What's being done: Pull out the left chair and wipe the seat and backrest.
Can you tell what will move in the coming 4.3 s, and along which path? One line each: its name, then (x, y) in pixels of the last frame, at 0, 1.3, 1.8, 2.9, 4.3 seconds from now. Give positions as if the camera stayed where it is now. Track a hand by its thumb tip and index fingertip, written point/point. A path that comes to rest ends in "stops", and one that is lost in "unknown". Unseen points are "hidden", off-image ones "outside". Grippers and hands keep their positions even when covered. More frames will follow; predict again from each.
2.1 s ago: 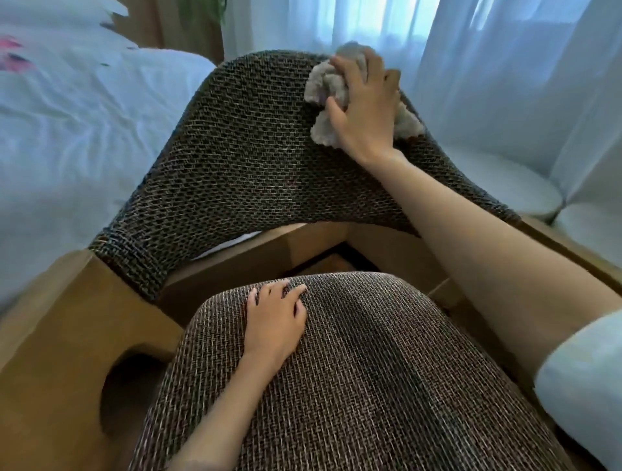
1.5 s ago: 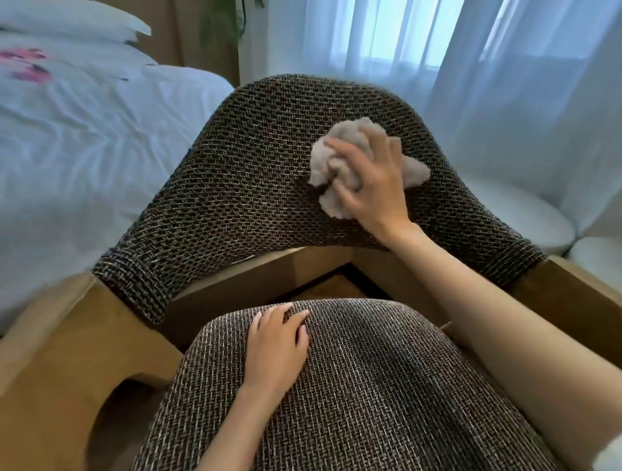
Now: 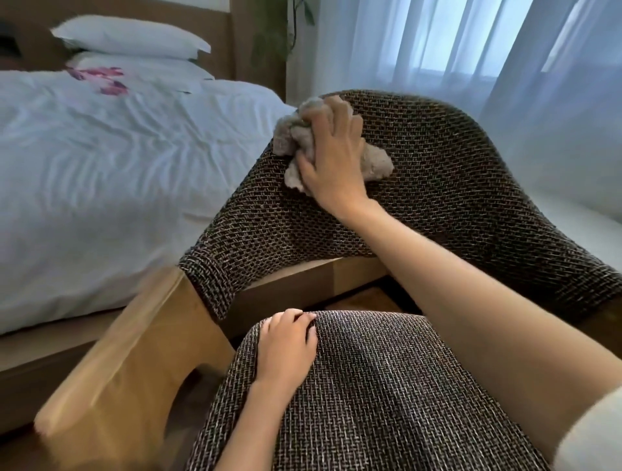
light grey cleaning cloth: (319, 146) (266, 275) (433, 152) (508, 227) outside
left hand: (313, 320)/(314, 306) (302, 329)/(302, 318) (350, 330)/(350, 310) (351, 331)/(350, 311) outside/(352, 422)
right hand: (306, 147)/(307, 115) (268, 286)/(258, 262) (421, 155)/(424, 132) (480, 227)/(483, 205) outside

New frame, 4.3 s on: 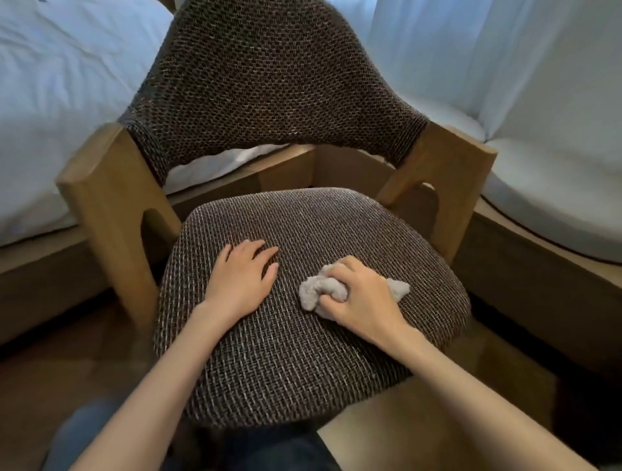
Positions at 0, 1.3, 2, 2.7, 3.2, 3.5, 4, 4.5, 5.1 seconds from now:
light grey cleaning cloth: (335, 289) (421, 317) (376, 299) (387, 236) (391, 279) (414, 172) hidden outside outside
left hand: (276, 259)/(276, 240) (244, 296)/(253, 282) (225, 309)/(236, 292) (326, 258)/(327, 247) (324, 258)/(324, 250) (362, 139)/(355, 125) unknown
right hand: (319, 294)/(319, 277) (424, 307)/(419, 295) (371, 292)/(377, 281) (375, 226)/(377, 217) (381, 265)/(384, 265) (409, 172)/(410, 139) unknown

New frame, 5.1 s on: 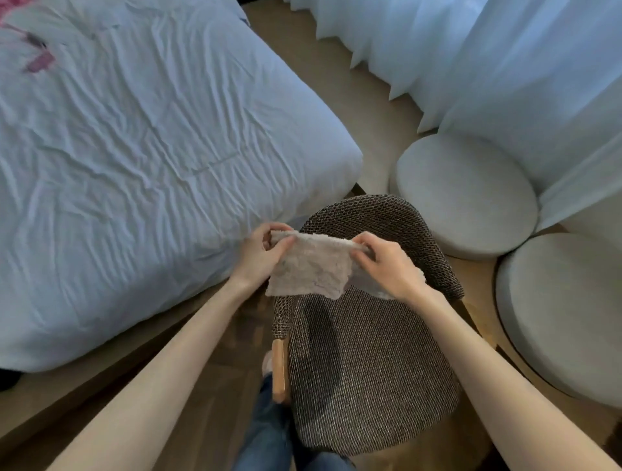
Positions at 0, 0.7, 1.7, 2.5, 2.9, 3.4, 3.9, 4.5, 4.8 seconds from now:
light grey cleaning cloth: (321, 265) (358, 212) (361, 202) (410, 215) (451, 278) (478, 311) (479, 329) (365, 197) (332, 207)
left hand: (296, 236)/(294, 231) (355, 240)/(366, 223) (343, 206)/(339, 184) (387, 223)/(402, 194) (408, 243)/(427, 218) (430, 264)/(445, 240) (407, 261)/(423, 234) (311, 251)/(305, 216) (305, 269)/(298, 229)
right hand: (351, 248)/(350, 248) (367, 208)/(367, 211) (362, 205)/(361, 194) (403, 220)/(411, 197) (446, 281)/(453, 266) (468, 327)/(490, 298) (479, 340)/(487, 321) (362, 198)/(355, 181) (330, 220)/(322, 206)

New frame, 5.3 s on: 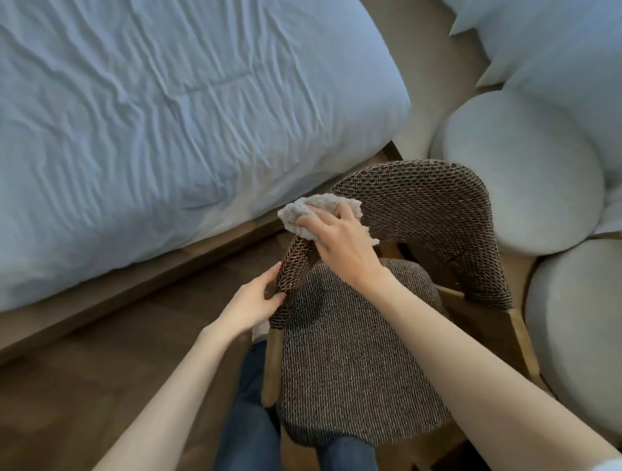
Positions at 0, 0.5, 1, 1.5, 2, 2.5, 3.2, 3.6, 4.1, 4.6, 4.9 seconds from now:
light grey cleaning cloth: (319, 215) (277, 300) (271, 325) (279, 362) (270, 434) (268, 415) (289, 367) (291, 347) (288, 374) (313, 398) (383, 419)
left hand: (284, 293)/(281, 257) (272, 349)/(259, 322) (263, 392)/(261, 369) (234, 424)/(237, 400) (226, 407)/(229, 379) (242, 404)/(243, 377) (265, 387)/(263, 356) (263, 382)/(263, 354) (264, 383)/(262, 355) (278, 401)/(274, 370) (384, 413)/(382, 396)
right hand: (321, 229)/(303, 218) (281, 310)/(266, 300) (270, 322)/(260, 308) (285, 356)/(274, 343) (283, 434)/(267, 429) (278, 424)/(266, 419) (290, 370)/(294, 347) (290, 347)/(292, 330) (288, 371)/(290, 355) (314, 390)/(327, 373) (396, 424)/(394, 399)

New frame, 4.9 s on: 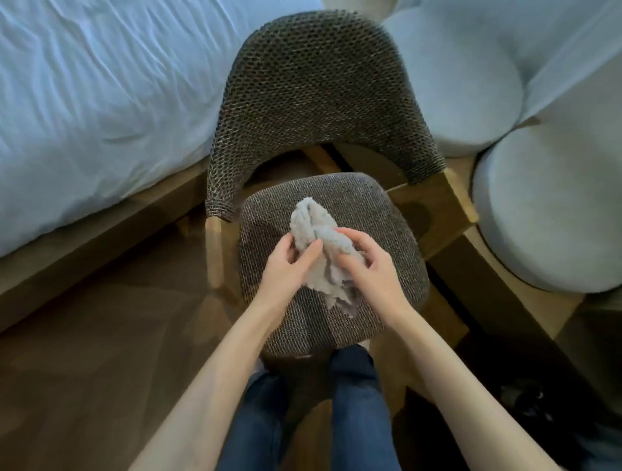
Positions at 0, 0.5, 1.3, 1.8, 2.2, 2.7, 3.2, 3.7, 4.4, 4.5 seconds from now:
light grey cleaning cloth: (324, 251) (411, 208) (417, 204) (444, 201) (441, 233) (446, 219) (440, 234) (431, 223) (304, 345) (295, 352)
left hand: (322, 242)/(318, 229) (403, 195)/(404, 188) (420, 191)/(403, 180) (447, 189)/(429, 182) (446, 231)/(431, 219) (450, 217)/(434, 204) (442, 227)/(428, 215) (443, 228)/(432, 210) (262, 336)/(247, 263) (261, 343)/(251, 265)
right hand: (337, 252)/(331, 231) (478, 182)/(472, 167) (452, 170)/(442, 160) (456, 167)/(440, 160) (461, 167)/(439, 162) (456, 170)/(441, 163) (461, 169)/(443, 163) (463, 203)/(448, 191) (322, 330)/(321, 316) (309, 332)/(302, 313)

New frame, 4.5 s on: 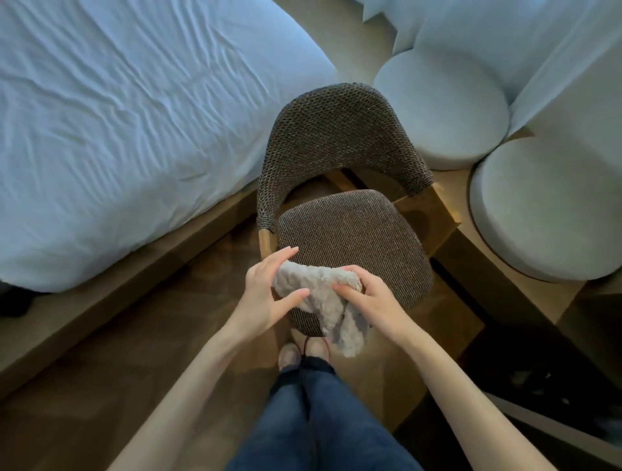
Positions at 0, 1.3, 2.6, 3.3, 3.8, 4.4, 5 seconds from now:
light grey cleaning cloth: (326, 296) (213, 230) (270, 290) (257, 317) (260, 321) (264, 296) (266, 313)
left hand: (307, 290)/(299, 249) (252, 227)/(271, 208) (280, 268)/(280, 268) (259, 311)/(267, 305) (263, 310)/(270, 309) (267, 282)/(275, 280) (257, 309)/(279, 298)
right hand: (333, 285)/(328, 276) (257, 235)/(275, 242) (283, 305)/(292, 297) (268, 303)/(274, 301) (264, 306)/(281, 302) (280, 311)/(284, 295) (270, 322)/(282, 312)

